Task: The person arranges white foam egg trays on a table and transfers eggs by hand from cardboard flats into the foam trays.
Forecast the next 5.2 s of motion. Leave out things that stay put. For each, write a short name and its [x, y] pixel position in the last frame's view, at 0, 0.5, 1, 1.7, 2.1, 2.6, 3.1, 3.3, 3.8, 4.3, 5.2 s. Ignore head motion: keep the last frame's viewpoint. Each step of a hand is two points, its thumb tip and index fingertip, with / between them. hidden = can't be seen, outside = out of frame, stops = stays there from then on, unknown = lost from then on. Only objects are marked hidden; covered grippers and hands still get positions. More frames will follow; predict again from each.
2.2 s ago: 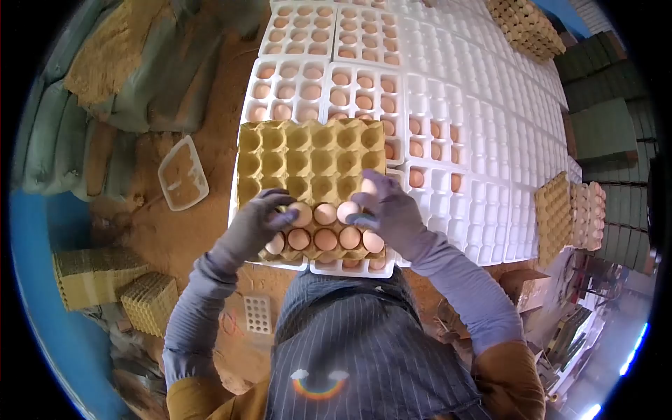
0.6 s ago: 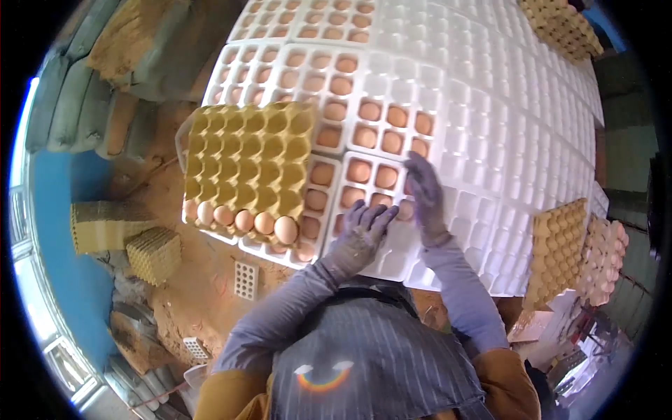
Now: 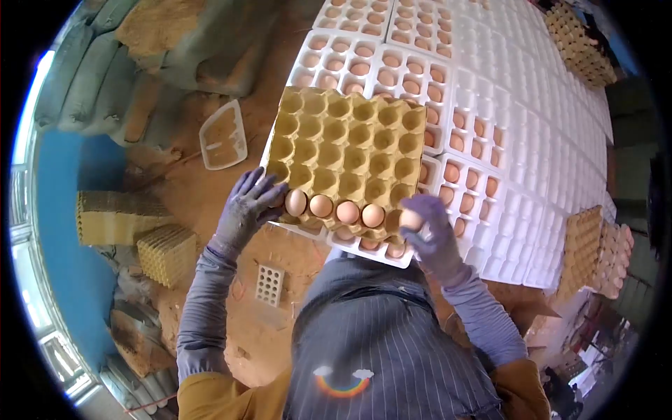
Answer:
yellow cardboard egg flat: [346, 163] [346, 163] [346, 163] [346, 163] [346, 163] [340, 161] [401, 138] [503, 181] [573, 248] [598, 236] [366, 138]
handful of brown eggs: [284, 198] [293, 202] [312, 198] [453, 250] [482, 93] hidden hidden hidden hidden hidden hidden
handful of brown eggs: [411, 218] [377, 208] [387, 259] [477, 258] [514, 122] hidden hidden hidden hidden hidden hidden
left hand: [276, 213]/[283, 183] [296, 203]/[287, 184] [313, 214]/[324, 191] [464, 268]/[473, 247] [496, 98]/[498, 78] [302, 148]/[284, 126] [323, 164]/[310, 142] [470, 183]/[460, 155] [580, 223]/[583, 206] [592, 256]/[590, 209] [561, 207]/[556, 185]
right hand: [399, 230]/[404, 207] [367, 221]/[367, 202] [377, 279]/[390, 249] [476, 265]/[484, 248] [511, 124]/[520, 113] [457, 203]/[455, 180] [474, 227]/[479, 207] [534, 260]/[535, 250] [574, 289]/[575, 285] [584, 290]/[585, 278] [597, 283]/[605, 274]

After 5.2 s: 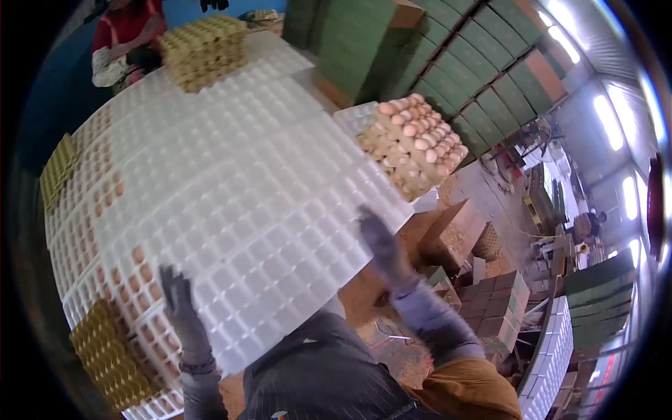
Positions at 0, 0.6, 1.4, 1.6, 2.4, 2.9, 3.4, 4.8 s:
brown cardboard egg flat: [422, 133] [420, 142] [317, 216] [300, 235] stops
brown cardboard egg flat: hidden [431, 187] [319, 220] [301, 241] hidden hidden hidden hidden
handful of brown eggs: hidden hidden [246, 215] [246, 215] [212, 236] [237, 257] [223, 315] hidden
handful of brown eggs: hidden hidden hidden hidden [268, 197] [271, 212] [271, 242] hidden
left hand: [181, 288]/[170, 271] [402, 146]/[392, 149] [295, 266]/[271, 242] [271, 281]/[250, 254] [208, 214]/[198, 204] [226, 227]/[228, 219] [222, 324]/[195, 308] [283, 274]/[277, 250]
right hand: [360, 237]/[364, 209] [442, 119]/[438, 119] [357, 168]/[344, 175] [336, 191]/[328, 196] [267, 219]/[261, 201] [281, 231]/[269, 215] [278, 264]/[261, 242] [299, 249]/[285, 228]

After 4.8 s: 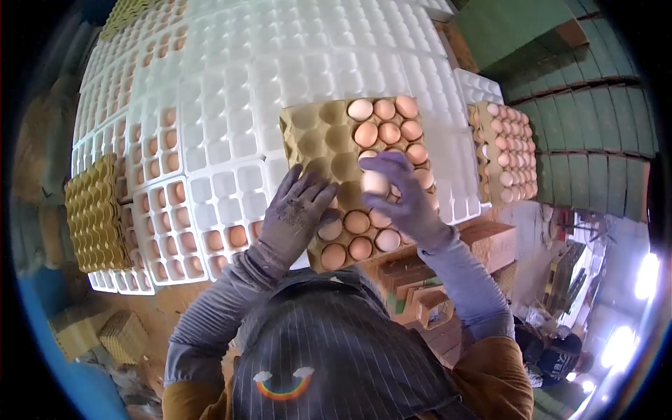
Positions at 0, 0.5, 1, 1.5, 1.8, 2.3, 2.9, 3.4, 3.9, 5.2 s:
handful of brown eggs: [318, 202] [316, 194] [307, 239] [195, 232] [195, 218] [217, 181] hidden hidden hidden hidden
handful of brown eggs: [374, 178] [383, 201] [382, 229] [256, 209] [233, 211] [246, 190] hidden hidden hidden hidden
handful of brown eggs: hidden hidden hidden hidden [358, 109] [358, 109] [347, 101] [367, 135] [304, 161] [209, 154]
handful of brown eggs: hidden hidden hidden hidden hidden [373, 102] [432, 103] [427, 112] [415, 138] [232, 130]
left hand: [327, 212]/[336, 183] [311, 195]/[306, 175] [327, 254]/[320, 220] [213, 245]/[195, 223] [202, 206]/[198, 186] [232, 173]/[221, 145] [346, 90]/[351, 81] [401, 131]/[389, 110] [264, 125]/[315, 132] [267, 150]/[269, 123]
right hand: [364, 197]/[362, 164] [390, 207]/[378, 195] [387, 253]/[377, 224] [260, 228]/[254, 204] [231, 221]/[224, 210] [293, 177]/[282, 160] [413, 90]/[415, 76] [424, 134]/[419, 114] [421, 115]/[401, 122] [371, 167]/[373, 143]

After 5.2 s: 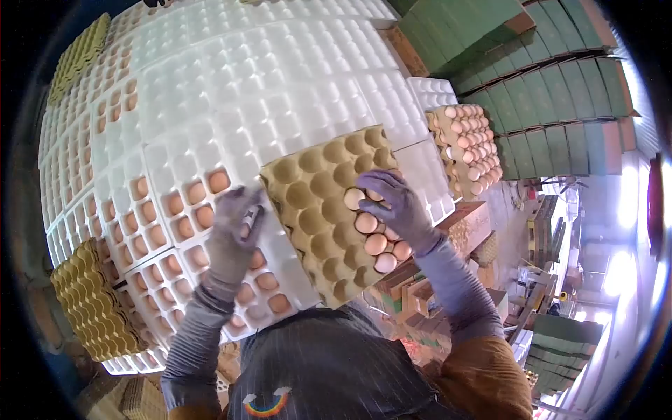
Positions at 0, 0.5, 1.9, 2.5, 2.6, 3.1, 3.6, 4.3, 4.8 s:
handful of brown eggs: hidden [345, 207] [147, 197] [165, 143] [175, 144] [166, 161] stops
handful of brown eggs: [370, 193] [404, 171] [220, 158] [203, 135] [197, 141] [203, 143] stops
handful of brown eggs: hidden hidden hidden hidden hidden [359, 251] [389, 260] [415, 248] [344, 270]
handful of brown eggs: hidden hidden hidden hidden hidden [399, 229] [420, 213] [442, 228] [422, 225]
left hand: [261, 214]/[257, 187] [361, 209]/[349, 192] [158, 196]/[146, 191] [179, 127]/[173, 108] [184, 134]/[178, 114] [369, 263]/[375, 238] [394, 267]/[385, 251] [433, 260]/[422, 236] [372, 281]/[339, 264]
right hand: [362, 207]/[358, 184] [423, 151]/[410, 152] [216, 171]/[205, 154] [182, 127]/[182, 100] [175, 141]/[178, 103] [399, 248]/[391, 220] [425, 219]/[419, 201] [443, 239]/[439, 217] [435, 198]/[401, 208]

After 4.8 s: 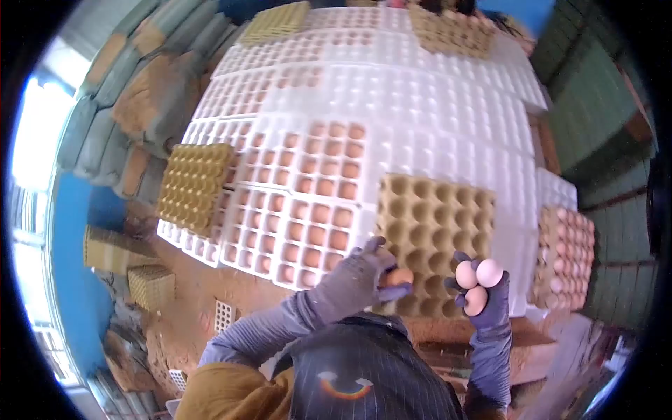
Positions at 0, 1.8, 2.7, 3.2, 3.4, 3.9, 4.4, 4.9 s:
brown cardboard egg flat: [434, 245] [438, 246] [196, 192] stops
handful of brown eggs: hidden hidden [364, 192] [386, 190] [389, 195] [379, 203] [369, 216] [266, 105]
handful of brown eggs: hidden hidden [381, 193] [419, 184] [419, 202] [416, 220] [433, 219] [319, 124]
left hand: [406, 292]/[392, 264] [395, 270]/[371, 232] [186, 218]/[174, 213] [382, 190]/[387, 170] [395, 200]/[398, 182] [383, 202]/[387, 197] [376, 241]/[361, 199] [278, 115]/[271, 108]
right hand: [500, 264]/[468, 258] [490, 286]/[492, 271] [363, 246]/[375, 224] [422, 188]/[420, 175] [412, 218]/[415, 205] [413, 240]/[405, 223] [433, 226]/[424, 209] [319, 128]/[326, 117]

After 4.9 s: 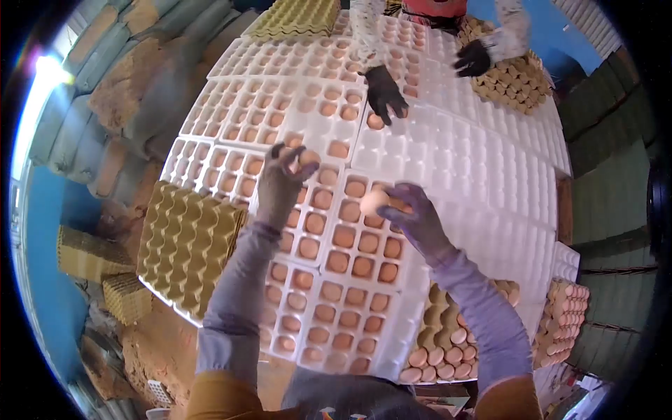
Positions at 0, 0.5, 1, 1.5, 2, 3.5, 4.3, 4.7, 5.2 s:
handful of brown eggs: [300, 155] [296, 121] [372, 133] [417, 161] hidden hidden hidden hidden hidden
handful of brown eggs: [380, 204] [324, 130] hidden hidden hidden hidden hidden hidden hidden
handful of brown eggs: hidden hidden hidden [443, 293] [477, 317] [364, 151] [399, 137] [386, 151] hidden
handful of brown eggs: hidden hidden hidden [504, 302] [502, 319] [448, 171] [438, 155] [438, 155] hidden
left hand: [312, 167]/[300, 151] [308, 127]/[304, 113] [379, 137]/[391, 119] [447, 301]/[458, 287] [487, 305]/[486, 292] [374, 164]/[367, 144] [402, 141]/[403, 130] [457, 175]/[462, 159] [459, 349]/[470, 332]
right hand: [381, 211]/[385, 189] [320, 133]/[315, 120] [411, 141]/[416, 119] [487, 309]/[493, 289] [478, 317]/[485, 305] [424, 182]/[433, 159] [454, 151]/[459, 134] [515, 253]/[522, 234] [477, 346]/[490, 324]

